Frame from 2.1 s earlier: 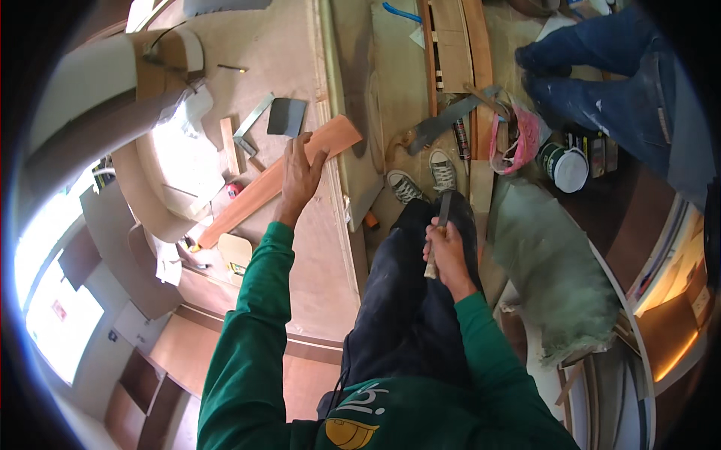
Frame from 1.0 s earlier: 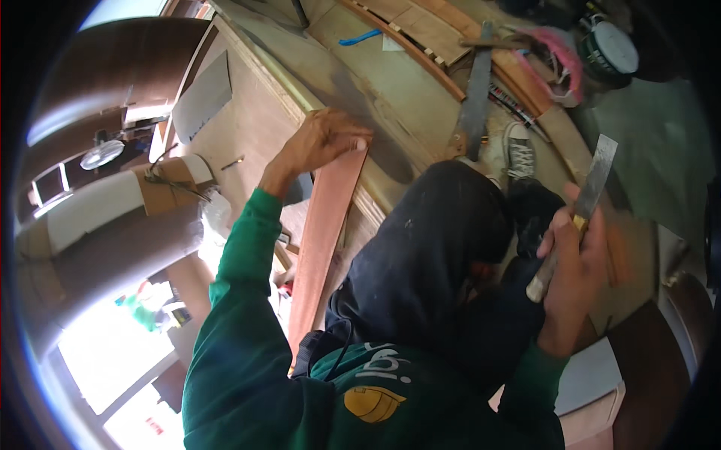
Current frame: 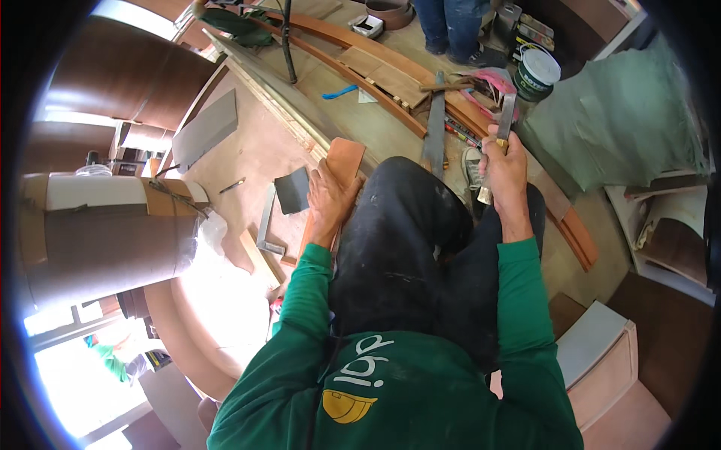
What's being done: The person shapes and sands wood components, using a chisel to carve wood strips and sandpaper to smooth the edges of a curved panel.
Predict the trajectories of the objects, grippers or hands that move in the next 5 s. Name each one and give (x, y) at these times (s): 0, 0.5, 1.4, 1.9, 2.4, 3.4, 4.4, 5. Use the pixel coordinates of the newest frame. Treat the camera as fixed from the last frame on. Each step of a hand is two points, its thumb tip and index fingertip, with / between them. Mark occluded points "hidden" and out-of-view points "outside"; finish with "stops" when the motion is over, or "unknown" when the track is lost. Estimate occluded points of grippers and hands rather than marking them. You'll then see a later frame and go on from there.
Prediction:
curved reddish wood plank: (315, 219) (335, 245) (361, 236) (353, 230) (368, 218) (369, 211) (358, 237) (336, 223)
wooden-handled chisel: (498, 146) (481, 163) (443, 166) (439, 168) (433, 182) (435, 175) (467, 202) (457, 210)
left hand: (361, 178)/(322, 160) (361, 238)/(354, 195) (404, 191)/(365, 153) (388, 142)/(394, 136) (405, 154)/(406, 152) (396, 148)/(397, 148) (411, 193)/(361, 148) (360, 190)/(355, 163)
right hand: (487, 138)/(489, 130) (468, 156)/(466, 156) (421, 152)/(417, 149) (415, 154)/(415, 152) (415, 163)/(419, 159) (415, 164)/(416, 158) (452, 187)/(457, 181) (456, 190)/(451, 183)

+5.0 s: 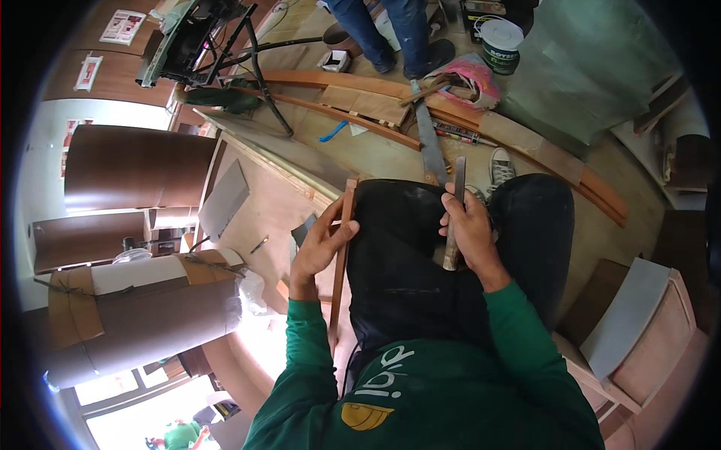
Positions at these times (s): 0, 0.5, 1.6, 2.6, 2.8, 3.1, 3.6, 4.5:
curved reddish wood plank: (341, 259) (337, 264) (360, 256) (348, 264) (327, 248) (308, 248) (308, 208) (308, 208)
wooden-handled chisel: (455, 214) (457, 213) (471, 207) (477, 206) (488, 209) (497, 208) (491, 98) (526, 66)
pink plastic tool bag: (466, 82) (466, 82) (466, 82) (466, 82) (466, 82) (466, 82) (464, 89) (488, 67)
left hand: (355, 224)/(349, 200) (331, 198)/(344, 201) (344, 175)/(351, 183) (380, 201)/(331, 167) (345, 196)/(297, 177) (316, 195)/(275, 187) (468, 148)/(456, 142) (419, 112)/(396, 84)
right hand: (445, 195)/(443, 190) (451, 195)/(443, 187) (451, 188)/(451, 183) (460, 188)/(464, 179) (474, 185)/(475, 178) (477, 171)/(480, 171) (471, 92)/(479, 86) (508, 30)/(507, 35)

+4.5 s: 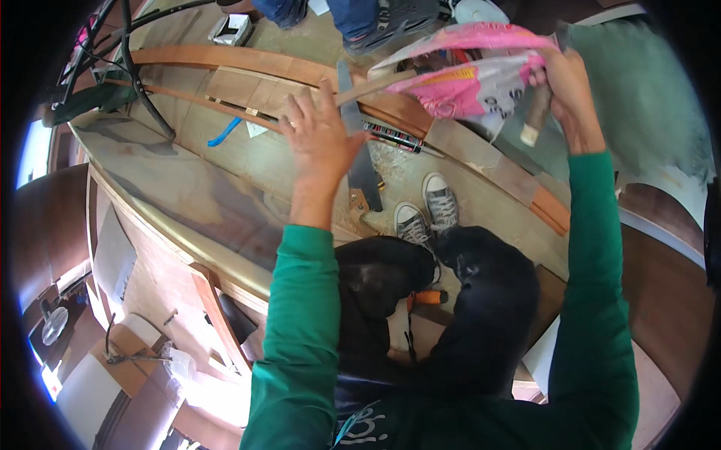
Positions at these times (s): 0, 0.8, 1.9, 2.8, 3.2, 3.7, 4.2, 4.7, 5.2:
curved reddish wood plank: (221, 321) (221, 321) (221, 321) (221, 321) (221, 321) (221, 321) (221, 321) (229, 345) (233, 395)
wooden-handled chisel: (541, 101) (554, 301) (507, 325) hidden hidden hidden (564, 386) (320, 350) (296, 330)
pink plastic tool bag: (473, 73) (525, 262) (508, 274) (497, 279) (505, 273) (510, 261) (517, 353) hidden hidden
grey sharpening stone: hidden hidden hidden hidden hidden (511, 303) (594, 337) (256, 315) (244, 293)
wooden-handled hammer: (374, 85) (492, 244) (545, 257) (555, 271) (550, 287) (501, 276) hidden hidden hidden
left hand: (359, 129)/(328, 82) (491, 245)/(484, 236) (555, 244)/(541, 255) (555, 256)/(543, 263) (548, 268)/(542, 274) (526, 263)/(516, 261) (462, 396)/(445, 352) (253, 333)/(207, 317) (245, 317)/(239, 297)
right hand: (535, 44)/(529, 50) (555, 281)/(549, 278) (514, 289)/(515, 290) (514, 272)/(509, 279) (518, 276)/(517, 273) (525, 320)/(515, 325) (594, 364)/(584, 356) (283, 324)/(286, 324) (262, 303)/(265, 303)

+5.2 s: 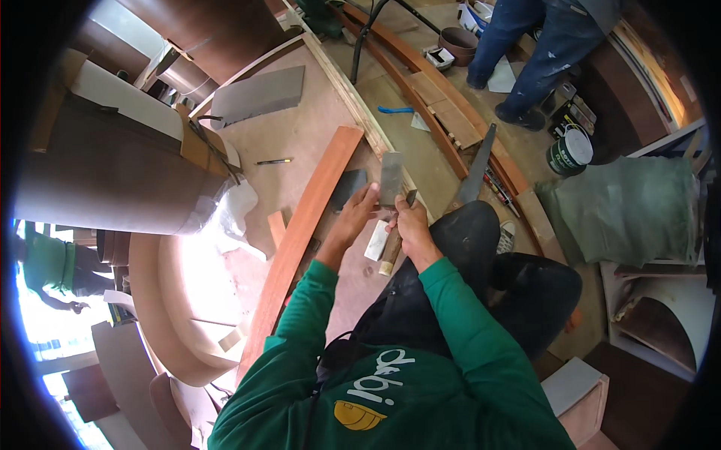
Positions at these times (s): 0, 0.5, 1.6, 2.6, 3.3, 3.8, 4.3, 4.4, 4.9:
wooden-handled chisel: (397, 234) (430, 211) (416, 174) (414, 198) (415, 198) (418, 171) (420, 191) (418, 164) (421, 188)
left hand: (378, 192)/(372, 185) (392, 180)/(383, 175) (396, 177)/(381, 166) (378, 176)/(383, 180) (408, 198)/(382, 174) (415, 204)/(387, 169) (418, 196)/(380, 172) (421, 195)/(383, 169) (419, 200)/(380, 170)
right hand: (397, 194)/(393, 199) (430, 177)/(423, 182) (410, 174)/(408, 155) (409, 194)/(400, 174) (412, 196)/(403, 175) (412, 180)/(403, 156) (418, 188)/(403, 170) (417, 173)/(403, 156) (418, 182)/(404, 166)

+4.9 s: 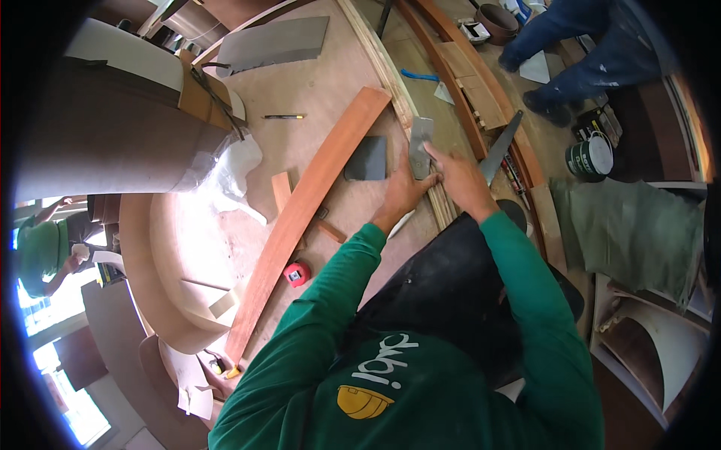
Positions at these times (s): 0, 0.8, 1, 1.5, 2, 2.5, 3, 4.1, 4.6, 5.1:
wooden-handled chisel: (446, 166) (449, 164) (448, 156) (446, 162) (454, 146) (448, 171) (455, 151) (447, 166) (453, 149) (448, 161)

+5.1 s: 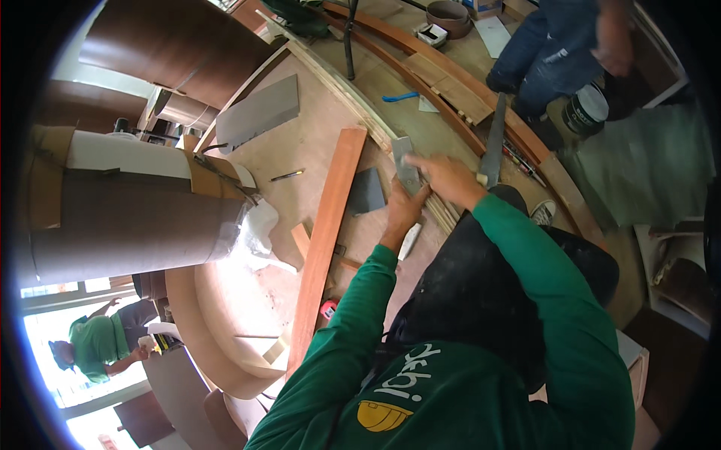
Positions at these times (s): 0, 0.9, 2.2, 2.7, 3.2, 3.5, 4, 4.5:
wooden-handled chisel: (439, 170) (443, 171) (442, 161) (457, 173) (523, 132) (505, 197) (504, 186) (502, 183)
grey sharpening stone: (406, 164) (400, 165) (413, 162) (414, 164) (409, 168) (397, 180) (394, 181) (401, 174)
hand saw: (493, 143) (493, 143) (493, 143) (493, 143) (493, 143) (498, 153) (478, 142) (459, 152)
left hand: (431, 185)/(404, 170) (432, 188)/(407, 171) (439, 184)/(407, 166) (436, 186)/(405, 167) (433, 189)/(408, 172) (424, 201)/(407, 193) (426, 199)/(407, 195) (430, 194)/(412, 184)
right hand: (431, 167)/(412, 153) (436, 166)/(417, 151) (428, 161)/(421, 148) (429, 171)/(429, 166) (498, 122)/(509, 128) (500, 172)/(504, 179) (497, 179)/(498, 177) (496, 165)/(500, 175)

